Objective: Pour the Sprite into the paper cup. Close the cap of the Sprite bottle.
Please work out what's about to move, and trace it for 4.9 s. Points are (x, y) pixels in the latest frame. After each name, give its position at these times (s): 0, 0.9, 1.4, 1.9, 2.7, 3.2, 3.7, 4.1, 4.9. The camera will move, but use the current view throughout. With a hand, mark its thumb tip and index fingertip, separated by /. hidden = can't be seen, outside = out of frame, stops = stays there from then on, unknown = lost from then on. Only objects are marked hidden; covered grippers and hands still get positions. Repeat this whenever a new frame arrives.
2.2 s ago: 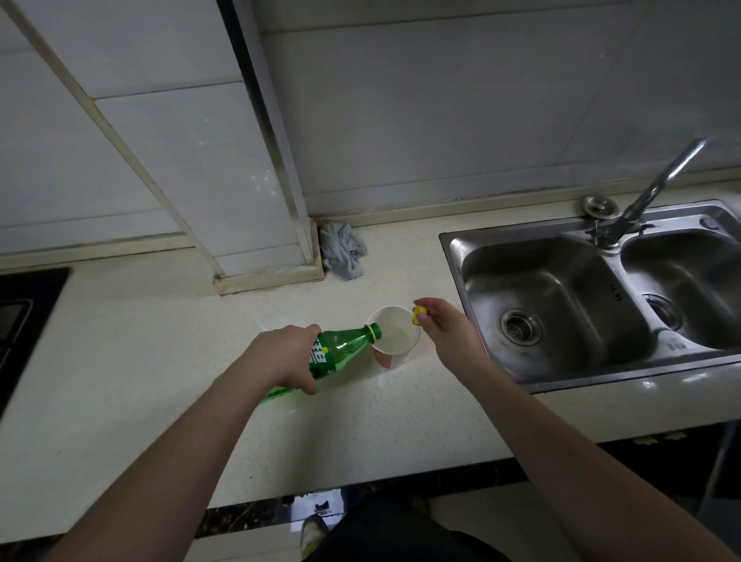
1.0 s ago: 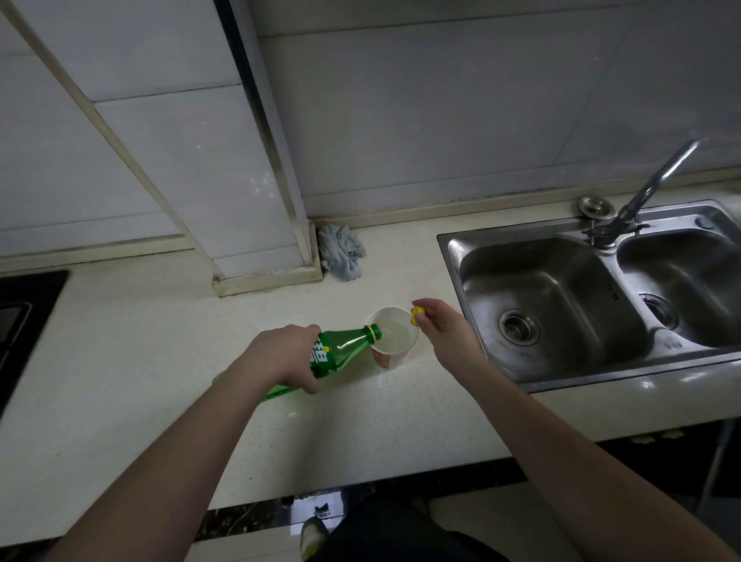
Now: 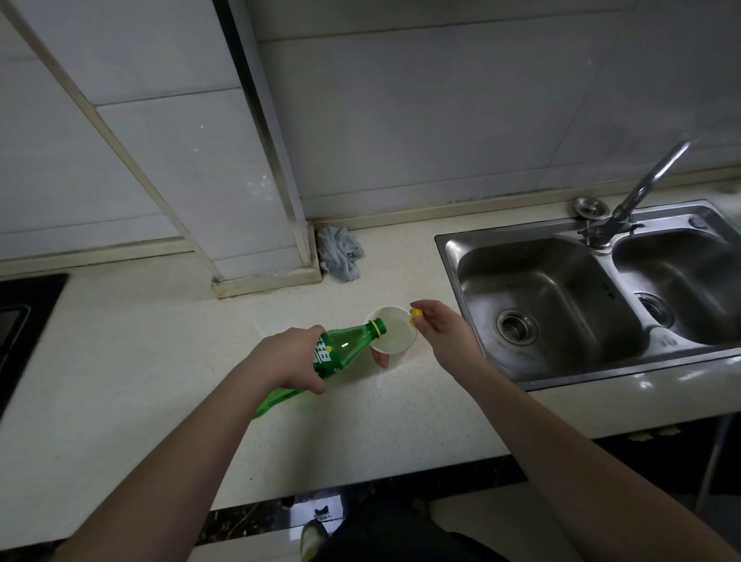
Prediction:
green Sprite bottle: (317, 360) (331, 360) (330, 361) (328, 353) (323, 355) (326, 344) (329, 320) (334, 322) (306, 306)
yellow bottle cap: (416, 313) (396, 295) (391, 309) (397, 314) (390, 307) (392, 306) hidden hidden (293, 228)
left hand: (325, 384)/(325, 335) (343, 387)/(347, 338) (343, 389)/(351, 338) (338, 382)/(349, 330) (335, 384)/(345, 329) (343, 373)/(347, 314) (344, 343)/(341, 283) (346, 346)/(342, 289) (338, 318)/(309, 280)
right hand: (414, 319)/(411, 307) (397, 306)/(390, 285) (395, 318)/(379, 296) (383, 292)/(413, 320) (387, 307)/(390, 301) (387, 283)/(404, 307) (391, 267)/(401, 283) (390, 264)/(407, 296) (395, 283)/(389, 276)

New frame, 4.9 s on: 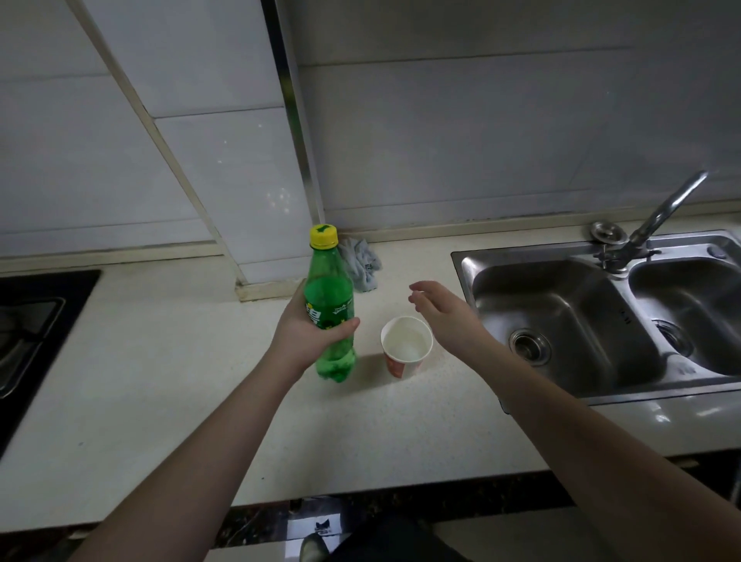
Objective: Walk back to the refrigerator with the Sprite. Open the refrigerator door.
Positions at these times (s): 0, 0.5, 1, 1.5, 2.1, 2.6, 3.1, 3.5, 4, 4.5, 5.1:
green Sprite bottle: (330, 311) (291, 303) (151, 361) outside outside hidden hidden hidden hidden hidden hidden
yellow bottle cap: (323, 236) (263, 228) (88, 278) outside hidden hidden hidden hidden hidden hidden hidden
left hand: (360, 324)/(334, 286) (326, 311)/(291, 282) (199, 362)/(147, 336) outside outside unknown
right hand: (416, 293)/(409, 287) (372, 295)/(374, 268) (254, 345)/(252, 304) outside outside outside outside unknown

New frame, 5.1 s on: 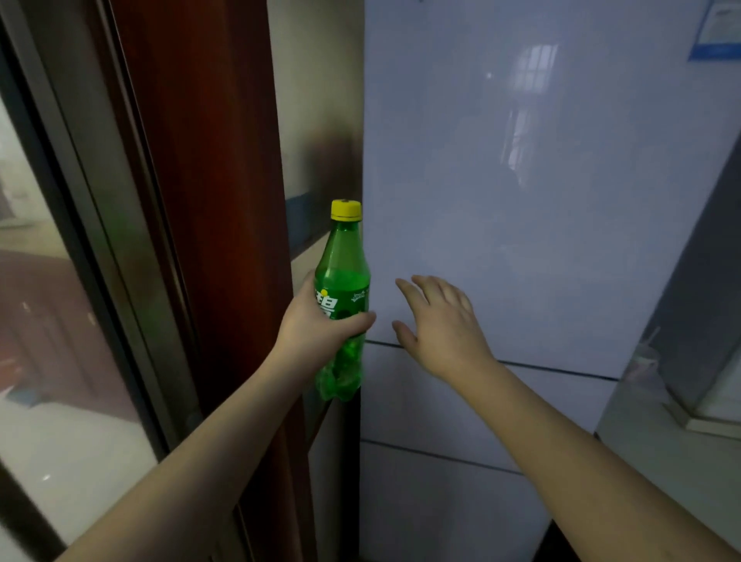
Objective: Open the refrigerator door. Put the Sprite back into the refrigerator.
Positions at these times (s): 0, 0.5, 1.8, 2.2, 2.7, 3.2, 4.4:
green Sprite bottle: (343, 305) (349, 240) (329, 301) (319, 373) (431, 538) outside (436, 248)
yellow bottle cap: (346, 210) (345, 161) (318, 209) (306, 257) (489, 427) hidden (447, 145)
pale upper refrigerator door: (527, 174) (527, 174) (506, 208) (560, 213) (628, 256) outside (710, 185)
left hand: (375, 316)/(347, 277) (376, 249)/(349, 222) (365, 316)/(341, 278) (357, 397)/(351, 337) outside/(448, 442) outside (467, 264)/(451, 225)
right hand: (396, 322)/(403, 279) (380, 267)/(382, 234) (357, 291)/(348, 269) (373, 353)/(385, 358) (525, 493)/(527, 477) outside (494, 272)/(509, 247)

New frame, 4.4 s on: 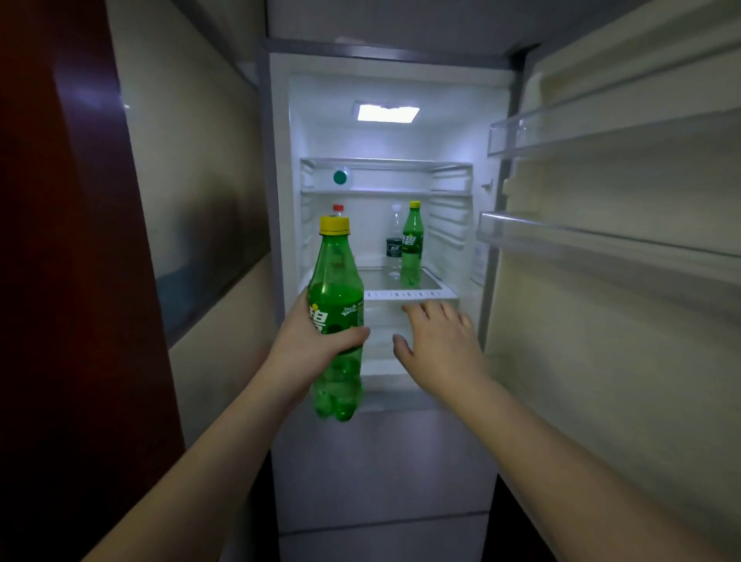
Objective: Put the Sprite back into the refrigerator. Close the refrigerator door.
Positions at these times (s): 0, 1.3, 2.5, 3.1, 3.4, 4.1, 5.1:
green Sprite bottle: (337, 322) (368, 252) (364, 245) stops
yellow bottle cap: (335, 225) (369, 200) stops
pale upper refrigerator door: (625, 267) (625, 267) (625, 267) (625, 267) (625, 267) (625, 267) outside
left hand: (370, 332)/(350, 294) (387, 250)/(369, 239) (375, 246)/(348, 234) (367, 281)/(355, 258) (367, 299)/(356, 268) (422, 381)/(412, 341) outside
right hand: (395, 332)/(405, 304) (389, 245)/(395, 233) (388, 250)/(394, 233) (377, 277)/(383, 259) (379, 286)/(386, 266) (445, 373)/(453, 342) outside

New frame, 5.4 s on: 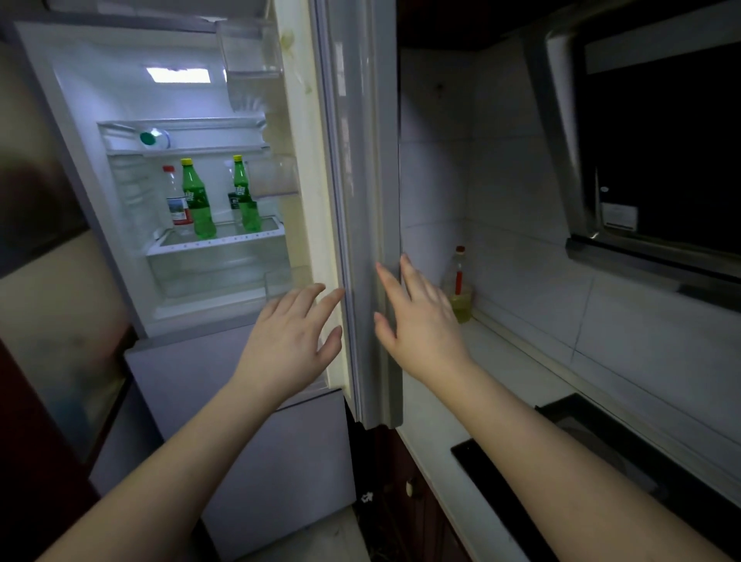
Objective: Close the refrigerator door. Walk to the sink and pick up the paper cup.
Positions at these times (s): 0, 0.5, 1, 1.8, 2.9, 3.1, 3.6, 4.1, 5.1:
pale upper refrigerator door: (342, 203) (288, 214) (215, 208) (181, 191) (202, 185) (195, 184) (155, 202) (155, 202) hidden
left hand: (335, 329)/(332, 297) (294, 301)/(289, 263) (176, 305)/(135, 266) (77, 270)/(52, 241) (166, 276)/(153, 248) (157, 274)/(142, 247) (158, 304)/(149, 286) (237, 337)/(248, 303) outside
right hand: (376, 311)/(381, 260) (328, 314)/(319, 269) (211, 330)/(203, 284) (170, 296)/(167, 261) (186, 284)/(182, 255) (180, 274)/(175, 245) (180, 292)/(180, 264) (263, 324)/(276, 293) outside

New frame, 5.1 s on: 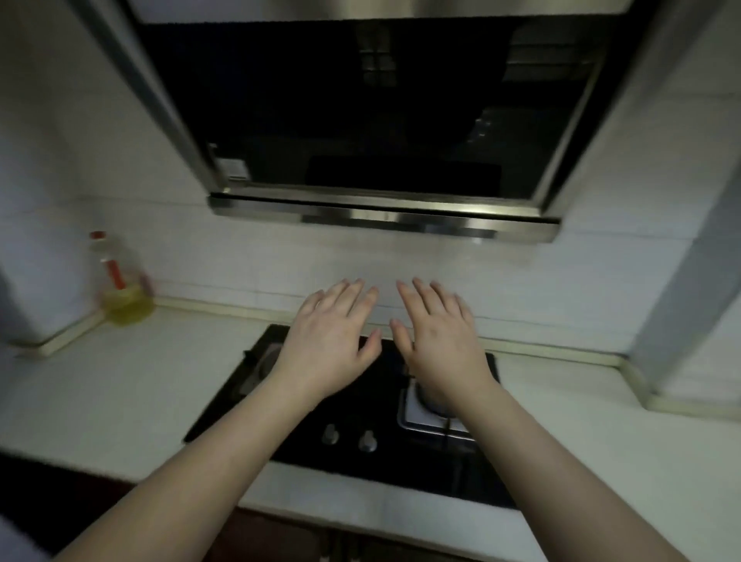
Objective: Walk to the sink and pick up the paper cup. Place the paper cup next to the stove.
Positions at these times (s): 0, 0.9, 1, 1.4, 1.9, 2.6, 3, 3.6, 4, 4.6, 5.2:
left hand: (378, 333)/(368, 297) (707, 406)/outside outside outside outside outside outside outside outside outside outside
right hand: (397, 320)/(407, 289) outside outside outside outside outside outside outside outside outside outside

